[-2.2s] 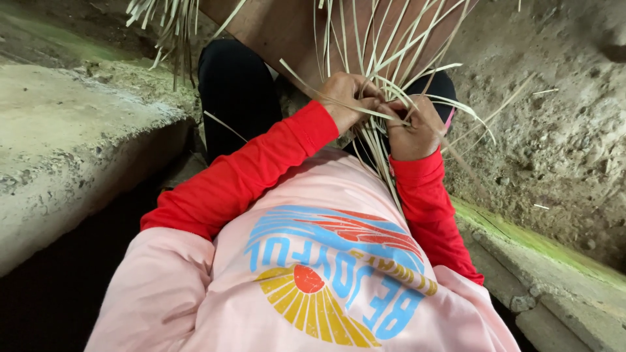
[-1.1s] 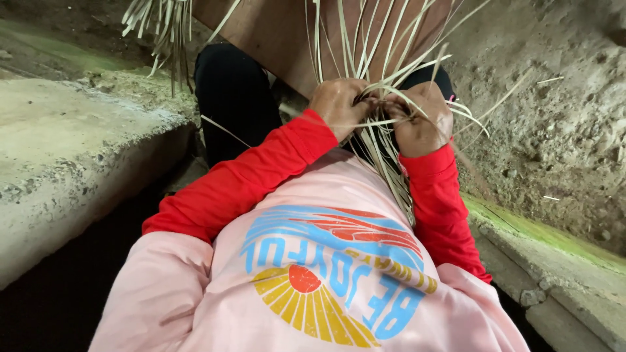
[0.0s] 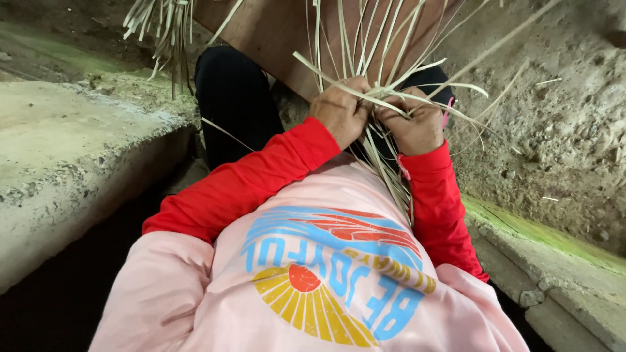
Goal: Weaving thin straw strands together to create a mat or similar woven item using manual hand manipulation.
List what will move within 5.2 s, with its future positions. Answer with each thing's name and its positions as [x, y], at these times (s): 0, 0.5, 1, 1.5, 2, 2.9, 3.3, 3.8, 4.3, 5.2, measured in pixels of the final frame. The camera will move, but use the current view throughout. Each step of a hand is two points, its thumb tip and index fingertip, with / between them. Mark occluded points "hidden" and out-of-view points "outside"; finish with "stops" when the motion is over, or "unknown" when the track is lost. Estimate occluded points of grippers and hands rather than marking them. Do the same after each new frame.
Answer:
partly woven straw piece: [373, 106] [376, 107] [377, 101] [372, 101] [372, 104] [373, 105] [369, 108] [364, 101] [368, 91] [355, 84]
left hand: [371, 103]/[364, 100] [367, 110]/[370, 100] [377, 109]/[376, 109] [381, 112]/[376, 109] [373, 110]/[372, 105] [368, 112]/[373, 96] [373, 110]/[385, 101] [359, 97]/[367, 103] [371, 90]/[365, 84] [365, 76]/[364, 69]
right hand: [375, 106]/[378, 103] [388, 110]/[393, 96] [389, 99]/[380, 90] [379, 97]/[380, 97] [366, 113]/[372, 108] [394, 99]/[396, 108] [378, 68]/[380, 78] [576, 115]/[565, 106] [384, 146]/[376, 129] [446, 117]/[462, 96]

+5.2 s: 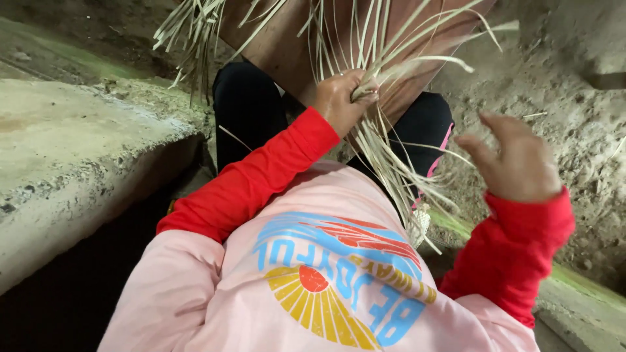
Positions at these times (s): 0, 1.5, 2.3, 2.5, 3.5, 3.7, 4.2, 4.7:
left hand: [376, 95]/[375, 89] [363, 116]/[358, 108] [361, 104]/[358, 102] [361, 105]/[361, 100] [366, 101]/[365, 103] [370, 102]/[365, 105] [361, 107]/[358, 109] [367, 108]/[366, 109]
right hand: [450, 136]/[464, 119] [357, 129]/[357, 129] [379, 110]/[381, 101] [368, 101]/[365, 95] [364, 109]/[369, 103] [387, 96]/[388, 94] [376, 103]/[377, 107] [382, 98]/[376, 91]

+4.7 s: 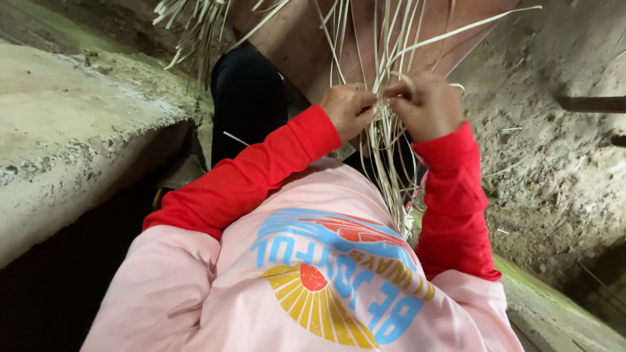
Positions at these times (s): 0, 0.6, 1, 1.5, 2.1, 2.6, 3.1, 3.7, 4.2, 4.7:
left hand: [373, 110]/[371, 111] [373, 114]/[369, 113] [375, 110]/[375, 112] [380, 105]/[378, 108] [379, 112]/[375, 110] [382, 114]/[370, 116] [376, 106]/[357, 106] [381, 105]/[378, 100] [376, 107]/[366, 110] [371, 117]/[368, 110]
right hand: [390, 102]/[385, 95] [376, 99]/[378, 92] [381, 126]/[384, 118] [397, 112]/[400, 105] [385, 104]/[387, 108] [377, 121]/[387, 123] [472, 94]/[459, 118] [383, 111]/[399, 110] [364, 131]/[394, 119] [364, 131]/[390, 114]

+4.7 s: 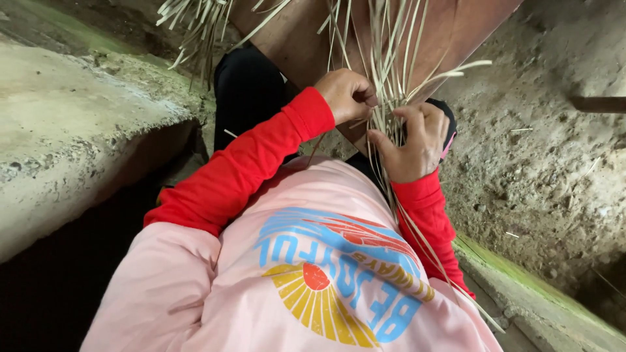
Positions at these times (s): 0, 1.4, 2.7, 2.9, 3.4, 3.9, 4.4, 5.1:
left hand: [375, 116]/[373, 108] [376, 105]/[374, 106] [380, 104]/[377, 107] [379, 105]/[373, 109] [379, 108]/[373, 108] [378, 103]/[374, 102] [373, 105]/[378, 100] [367, 115]/[367, 113]
right hand: [368, 129]/[395, 112] [391, 143]/[391, 143] [388, 116]/[379, 118] [387, 124]/[383, 122] [432, 205]/[424, 199] [382, 127]/[398, 125] [381, 118]/[384, 124] [383, 116]/[385, 119]

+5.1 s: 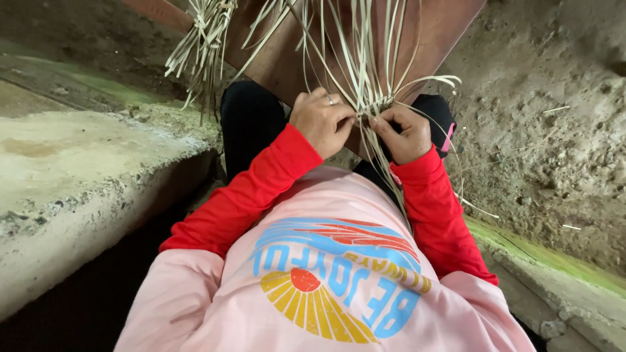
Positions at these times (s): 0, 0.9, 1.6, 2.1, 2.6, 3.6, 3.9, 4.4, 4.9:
partly woven straw piece: [374, 109] [390, 106] [379, 105] [375, 102] [373, 108] stops
bundle of loose straw strands: [205, 37] [205, 37] [205, 37] [205, 37] [205, 37] outside outside outside outside
left hand: [354, 120]/[353, 118] [381, 105]/[368, 99] [381, 103]/[358, 109] [382, 97]/[373, 98] [198, 62]/[211, 53] [255, 31]/[252, 28] [213, 21]/outside outside [229, 23]/outside
right hand: [372, 119]/[375, 121] [403, 112]/[400, 105] [391, 116]/[381, 108] [379, 126]/[369, 113] [432, 126]/[421, 118] [405, 141]/[391, 133] [397, 131]/[379, 123] [390, 138]/[373, 131] [387, 144]/[373, 137]

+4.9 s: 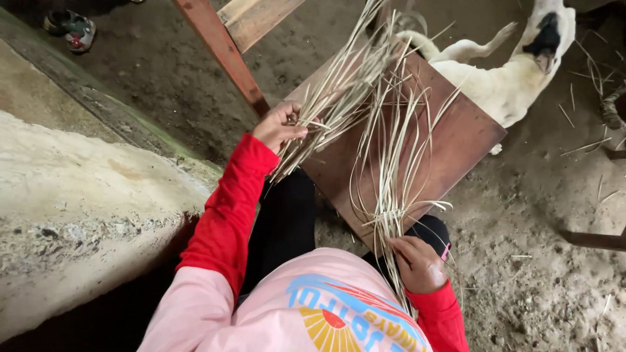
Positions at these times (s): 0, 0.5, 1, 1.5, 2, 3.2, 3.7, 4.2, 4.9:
bundle of loose straw strands: [335, 96] [351, 98] [353, 97] [340, 88] [334, 106] stops
single straw strand: hidden hidden [440, 13] outside [428, 215] [455, 213] [404, 218] [397, 219] [396, 227]
left hand: [306, 132]/[303, 112] [315, 147]/[311, 128] [313, 149]/[311, 131] [310, 130]/[307, 124] [425, 190]/[432, 196] [392, 220]/[386, 233] [396, 216]/[400, 214] [383, 222]/[385, 228] [387, 230]/[400, 225]
right hand: [401, 248]/[390, 239] [441, 167]/[443, 158] [437, 31]/[433, 22] outside [434, 234]/[430, 230] [591, 218]/[601, 225] [428, 227]/[427, 218] [484, 210]/[483, 216] [420, 213]/[406, 208]

